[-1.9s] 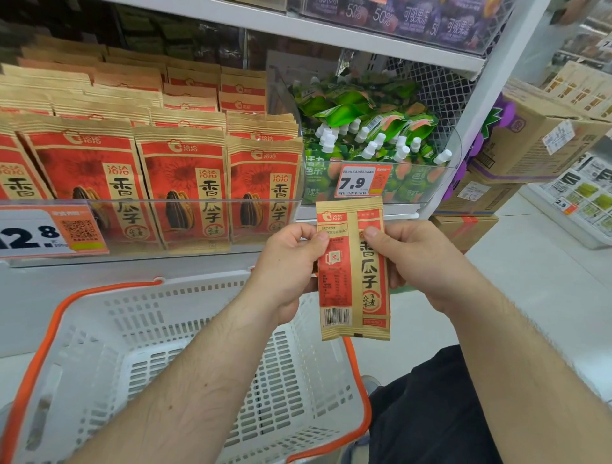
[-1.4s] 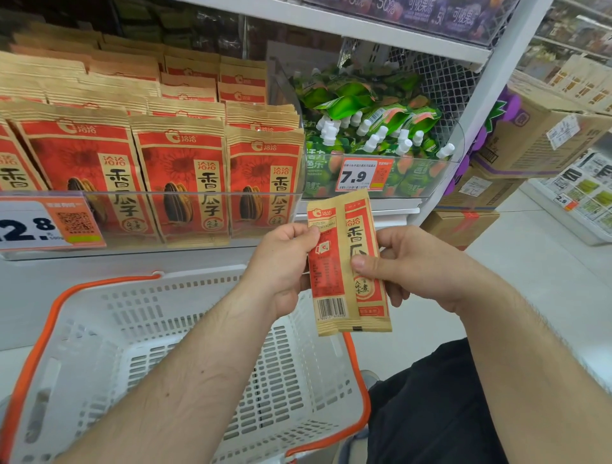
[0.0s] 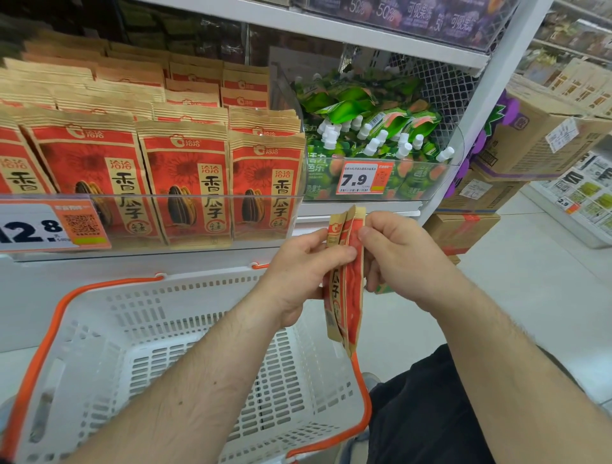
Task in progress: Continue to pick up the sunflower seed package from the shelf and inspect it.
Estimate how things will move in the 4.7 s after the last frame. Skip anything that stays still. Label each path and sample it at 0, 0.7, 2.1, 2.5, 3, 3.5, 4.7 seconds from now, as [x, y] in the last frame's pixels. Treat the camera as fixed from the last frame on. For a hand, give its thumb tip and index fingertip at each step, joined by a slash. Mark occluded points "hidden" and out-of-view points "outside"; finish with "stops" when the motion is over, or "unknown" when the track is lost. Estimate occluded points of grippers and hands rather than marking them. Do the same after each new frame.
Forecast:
red and tan sunflower seed packet: [345, 277] [343, 275] [355, 267] [358, 268] [355, 274] [340, 215] [259, 114]
left hand: [354, 253]/[363, 241] [342, 243]/[353, 251] [358, 296]/[356, 224] [357, 298]/[363, 224] [370, 266]/[356, 214] [349, 158]/[359, 201] [281, 133]/[264, 128]
right hand: [362, 228]/[353, 251] [344, 273]/[345, 257] [361, 237]/[359, 250] [358, 216]/[355, 246] [348, 224]/[331, 216] [366, 165]/[340, 178] [279, 99]/[281, 109]

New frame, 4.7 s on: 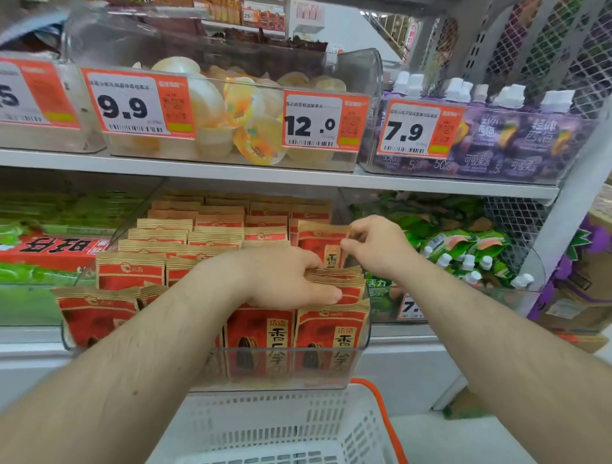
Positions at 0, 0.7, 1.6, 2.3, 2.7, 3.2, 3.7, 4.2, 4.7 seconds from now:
red and tan sunflower seed packet: [322, 251] [311, 243] [315, 241] [374, 180] [363, 281] [342, 400] [320, 393] [314, 392] [314, 384]
left hand: [345, 290]/[327, 269] [340, 285]/[335, 255] [330, 283]/[330, 266] [361, 243]/[342, 191] [362, 221]/[344, 212] [322, 333]/[337, 345] [300, 327]/[304, 328] [292, 325]/[287, 326] [287, 322]/[271, 319]
right hand: [341, 237]/[343, 247] [316, 226]/[319, 210] [329, 241]/[346, 259] [438, 150]/[422, 164] [414, 194]/[409, 214] [376, 314]/[364, 323] [343, 377]/[336, 391] [333, 415]/[324, 390] outside/[324, 392]

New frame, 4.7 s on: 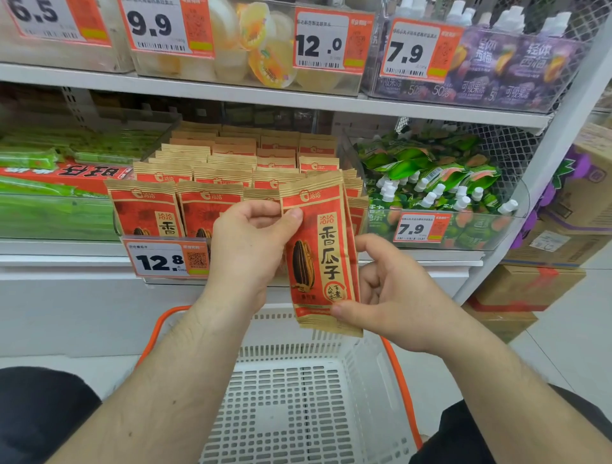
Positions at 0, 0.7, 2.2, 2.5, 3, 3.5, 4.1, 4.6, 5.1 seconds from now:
red and tan sunflower seed packet: [321, 253] [340, 296] [346, 268] [350, 267] [348, 277] [336, 267] [329, 253] [338, 276] [345, 288]
left hand: [299, 208]/[286, 207] [371, 271]/[346, 260] [333, 225]/[332, 228] [335, 235]/[335, 240] [332, 237]/[327, 248] [316, 226]/[313, 237] [323, 208]/[293, 217] [358, 255]/[333, 254] [347, 259]/[340, 266]
right hand: [327, 307]/[329, 255] [358, 247]/[362, 274] [337, 286]/[339, 245] [342, 269]/[344, 249] [365, 253]/[357, 261] [352, 283]/[341, 285] [335, 308]/[331, 264] [361, 244]/[352, 275] [356, 263]/[350, 266]

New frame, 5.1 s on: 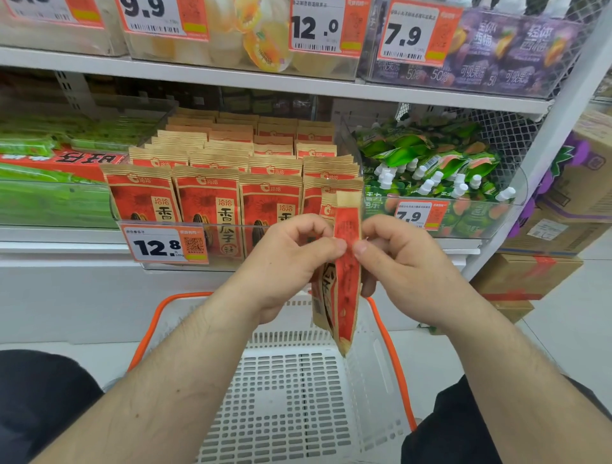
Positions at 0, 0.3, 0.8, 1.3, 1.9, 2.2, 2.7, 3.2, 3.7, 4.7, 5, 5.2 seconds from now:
red and tan sunflower seed packet: [339, 271] [333, 255] [334, 266] [340, 265] [356, 271] [316, 228] [293, 215] [318, 225] [397, 141] [326, 153] [333, 150] [331, 139]
left hand: [342, 242]/[334, 249] [327, 226]/[319, 232] [350, 254]/[318, 247] [340, 296]/[320, 271] [352, 310]/[342, 287] [317, 240]/[313, 196] [269, 205]/[287, 172] [297, 211]/[323, 188] [311, 139]/[326, 137] [324, 166]/[328, 174] [330, 143]/[314, 170] [305, 114]/[329, 115]
right hand: [350, 246]/[345, 249] [342, 310]/[310, 231] [342, 313]/[318, 270] [352, 255]/[342, 259] [361, 218]/[360, 258] [365, 241]/[350, 243] [372, 258]/[356, 235] [391, 279]/[339, 225] [404, 144]/[375, 134] [333, 156]/[329, 150] [320, 122]/[324, 149] [325, 113]/[331, 130]

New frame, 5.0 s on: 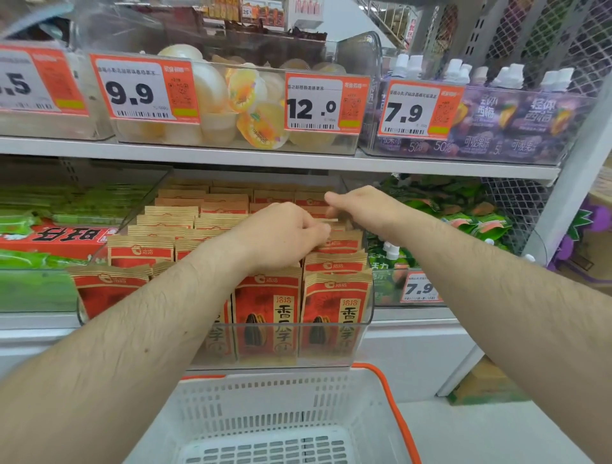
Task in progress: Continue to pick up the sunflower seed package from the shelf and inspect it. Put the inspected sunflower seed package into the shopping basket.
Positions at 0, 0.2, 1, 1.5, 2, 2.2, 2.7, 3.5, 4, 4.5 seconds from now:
red and tan sunflower seed packet: [335, 228] [334, 220] [330, 366] outside outside [331, 455] outside outside outside outside
left hand: [331, 226]/[314, 251] [304, 197]/[329, 197] [320, 214]/[315, 204] [306, 347]/[308, 352] [303, 397]/[304, 412] [298, 412]/[304, 420] [292, 428]/[295, 439] [256, 440]/[247, 460] [245, 442]/[237, 455] outside
right hand: [320, 197]/[324, 222] [325, 193]/[331, 207] [340, 222]/[322, 234] [342, 333]/[331, 382] [332, 370]/[351, 408] [341, 383]/[347, 411] [334, 400]/[340, 422] [278, 434]/[274, 445] [265, 454]/[267, 444] outside

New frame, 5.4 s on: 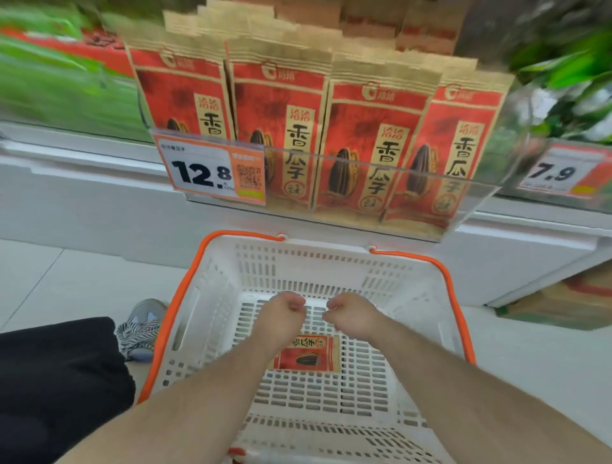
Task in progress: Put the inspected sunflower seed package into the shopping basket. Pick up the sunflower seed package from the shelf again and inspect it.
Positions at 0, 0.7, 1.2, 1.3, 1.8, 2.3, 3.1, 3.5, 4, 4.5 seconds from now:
red and tan sunflower seed packet: hidden hidden hidden hidden [439, 88] outside [474, 285] [463, 311] [428, 294] [416, 281]
left hand: [301, 308]/[305, 299] [485, 156]/[516, 155] [493, 95]/[477, 100] [494, 113]/[480, 103] [483, 146]/[503, 81] [504, 118]/[518, 44] [468, 163]/[494, 168] [433, 207]/[446, 216] [408, 211]/[415, 215] [395, 193]/[398, 190]
right hand: [324, 314]/[325, 318] [530, 136]/[527, 130] [512, 94]/[503, 45] [538, 73]/[490, 62] [454, 104]/[450, 73] outside [497, 167]/[530, 187] [487, 184]/[488, 219] [456, 214]/[437, 250] [445, 236]/[434, 276]

